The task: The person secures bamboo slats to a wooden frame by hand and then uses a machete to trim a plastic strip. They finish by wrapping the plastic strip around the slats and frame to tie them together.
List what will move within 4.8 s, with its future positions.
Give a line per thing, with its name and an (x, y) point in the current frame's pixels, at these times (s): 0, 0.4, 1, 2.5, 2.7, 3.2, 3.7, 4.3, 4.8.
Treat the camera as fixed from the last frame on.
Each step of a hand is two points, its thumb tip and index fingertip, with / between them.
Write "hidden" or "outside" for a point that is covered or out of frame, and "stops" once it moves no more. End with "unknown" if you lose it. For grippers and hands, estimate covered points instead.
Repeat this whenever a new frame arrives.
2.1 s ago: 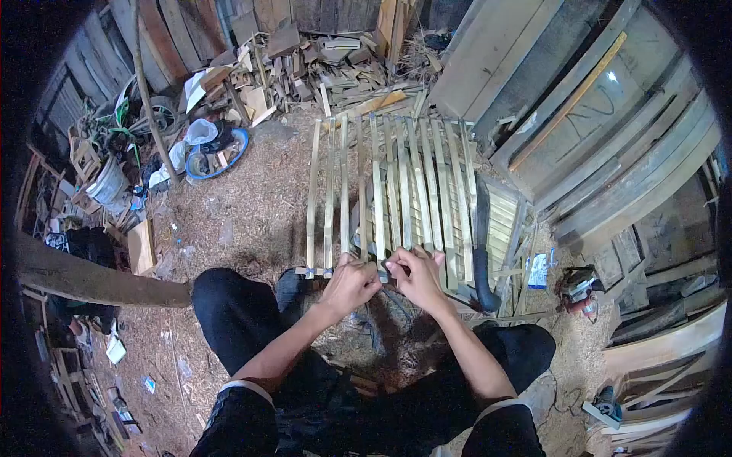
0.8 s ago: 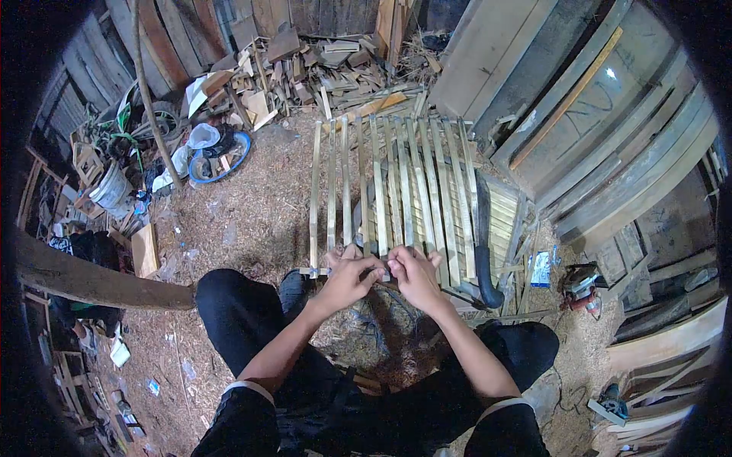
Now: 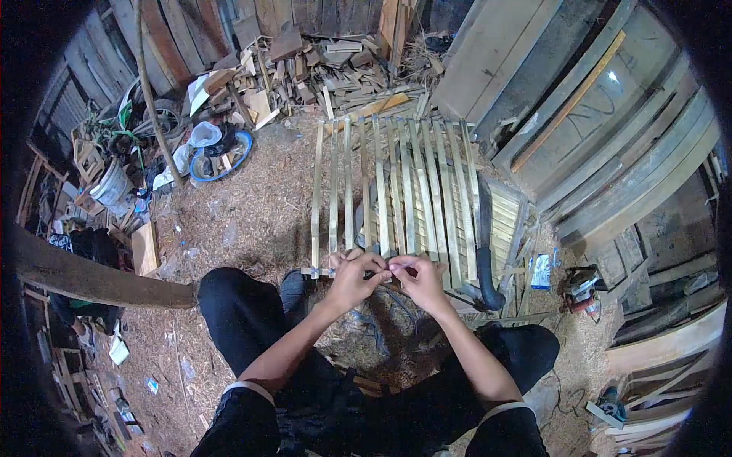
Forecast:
left hand: (389, 277)/(381, 266) (389, 272)/(380, 249) (380, 275)/(380, 241) (359, 280)/(355, 275) (359, 280)/(357, 271) (378, 278)/(378, 271) (377, 279)/(378, 269) (383, 282)/(375, 276) (377, 280)/(370, 276)
right hand: (391, 269)/(390, 265) (391, 270)/(386, 268) (395, 275)/(393, 272) (412, 277)/(417, 273) (414, 276)/(420, 269) (397, 279)/(397, 271) (402, 277)/(402, 272) (394, 280)/(403, 283) (401, 280)/(407, 281)

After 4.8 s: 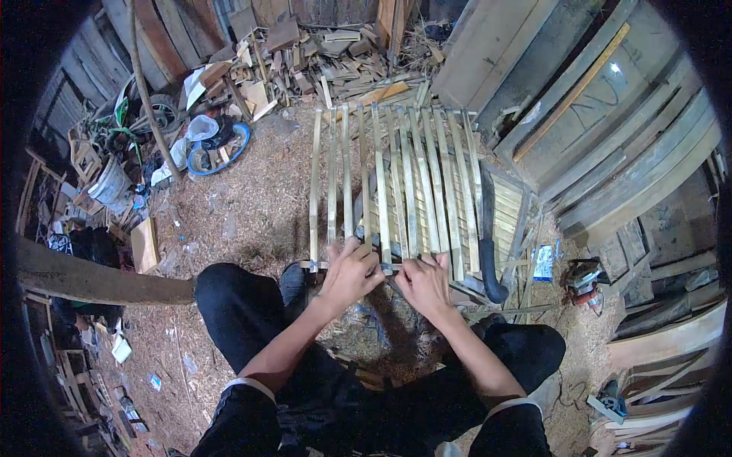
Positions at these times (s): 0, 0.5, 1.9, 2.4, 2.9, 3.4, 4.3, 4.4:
left hand: (378, 273)/(370, 269) (375, 273)/(367, 269) (383, 262)/(379, 261) (385, 269)/(381, 263) (384, 262)/(378, 251) (385, 260)/(374, 238) (385, 261)/(381, 227) (383, 260)/(382, 229)
right hand: (402, 273)/(408, 274) (400, 269)/(407, 271) (393, 262)/(398, 262) (394, 258)/(397, 256) (393, 255)/(395, 249) (388, 259)/(389, 250) (394, 265)/(397, 262) (393, 265)/(395, 262)

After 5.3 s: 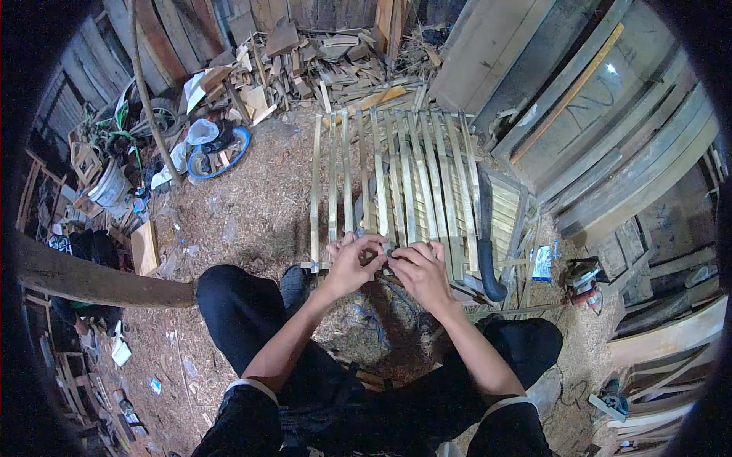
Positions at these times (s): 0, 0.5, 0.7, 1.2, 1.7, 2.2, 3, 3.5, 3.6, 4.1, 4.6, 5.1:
left hand: (384, 257)/(383, 240) (356, 265)/(362, 258) (352, 266)/(360, 258) (379, 269)/(380, 261) (381, 270)/(382, 263) (378, 269)/(377, 266) (374, 257)/(375, 248) (383, 269)/(381, 257) (383, 266)/(381, 255) (386, 268)/(381, 258) (388, 261)/(384, 255) (388, 259)/(388, 251)
right hand: (395, 270)/(392, 263) (412, 269)/(416, 266) (413, 274)/(416, 269) (397, 275)/(399, 265) (396, 274)/(396, 268) (400, 276)/(398, 270) (404, 271)/(406, 266) (395, 249)/(398, 246) (395, 248)/(398, 245) (396, 245)/(400, 239) (411, 246)/(414, 234) (467, 251)/(481, 227)

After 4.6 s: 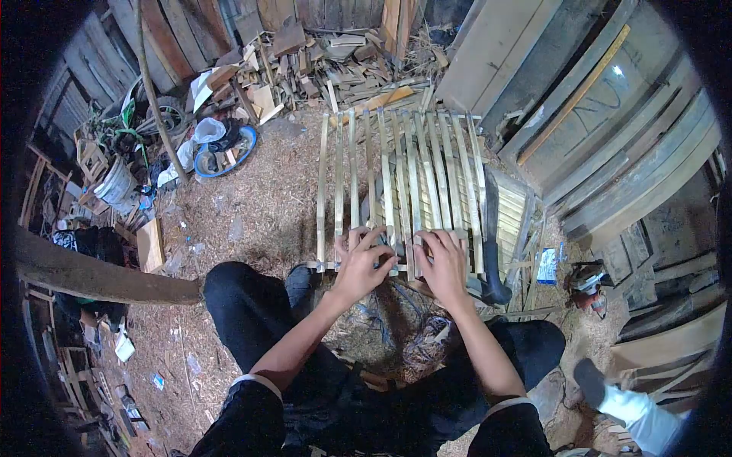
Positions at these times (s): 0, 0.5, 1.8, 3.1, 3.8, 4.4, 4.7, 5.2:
machete with dark handle: (491, 239) (492, 228) (454, 233) (451, 262) (453, 260) stops
right hand: (417, 247)/(420, 235) (472, 254)/(486, 230) (468, 267)/(482, 253) (477, 271)/(467, 258) (483, 270)/(472, 256) stops

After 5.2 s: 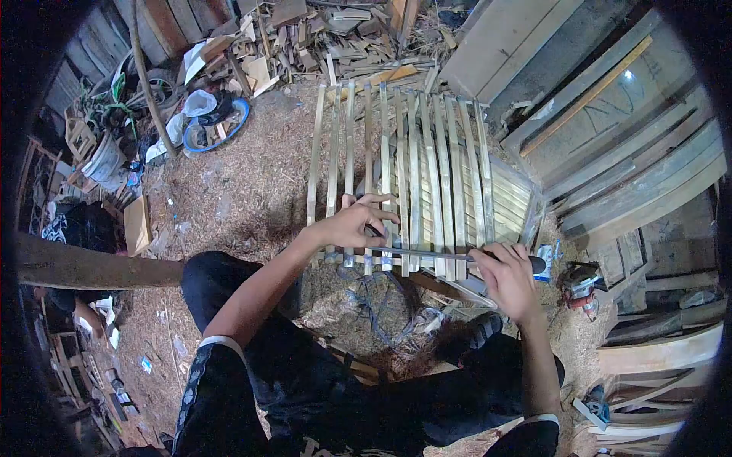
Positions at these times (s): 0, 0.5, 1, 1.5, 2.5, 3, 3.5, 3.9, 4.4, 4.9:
machete with dark handle: (456, 256) (457, 257) (456, 257) (458, 258) (456, 258) (459, 258) (458, 256) (453, 252) (488, 247) (492, 255)
thin bluish plastic strip: (387, 251) (387, 251) (386, 252) (387, 251) (385, 251) (385, 249) (386, 251) (385, 246) (381, 280) (384, 306)
left hand: (381, 247)/(382, 245) (380, 248)/(381, 245) (382, 248)/(382, 248) (384, 246)/(382, 244) (380, 244)/(384, 245) (380, 244)/(381, 244) (383, 244)/(383, 244) (383, 234)/(386, 235) (365, 298)/(370, 291) (376, 307)/(371, 295)
right hand: (485, 269)/(474, 253) (484, 269)/(474, 253) (484, 268)/(473, 254) (488, 269)/(476, 254) (486, 271)/(474, 255) (486, 273)/(475, 257) (487, 269)/(476, 252) (482, 264)/(472, 248) (519, 262)/(510, 246) (524, 269)/(516, 255)

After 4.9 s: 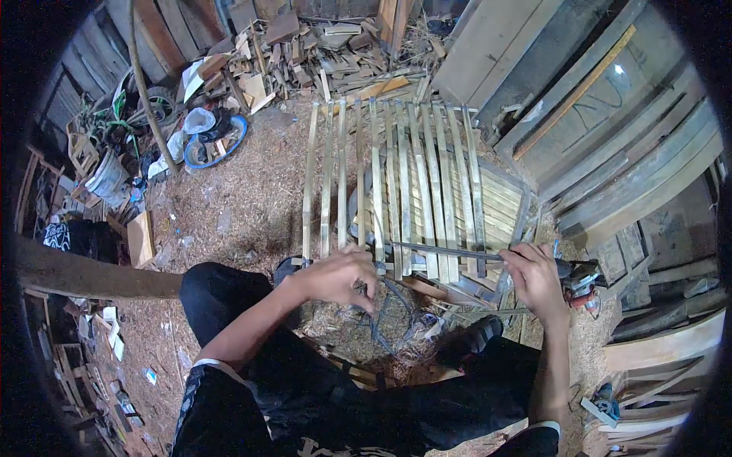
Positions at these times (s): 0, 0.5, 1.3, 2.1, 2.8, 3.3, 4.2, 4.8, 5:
machete with dark handle: (482, 255) (487, 252) (454, 259) (447, 254) (446, 253) (446, 255) (449, 256) (453, 262) (443, 266)
thin bluish plastic strip: (377, 308) (381, 266) (379, 256) stops
left hand: (370, 310)/(365, 298) (371, 268)/(386, 258) (369, 246)/(374, 243) (368, 246)/(371, 245) (368, 245)/(376, 244) (367, 243)/(376, 240) (368, 241)/(383, 234) stops
right hand: (514, 267)/(505, 253) (514, 265)/(507, 251) (487, 266)/(477, 254) (474, 264)/(464, 249) (474, 263)/(463, 251) (475, 265)/(461, 252) (478, 263)/(466, 251) (481, 272)/(468, 258) (470, 283)/(454, 264)

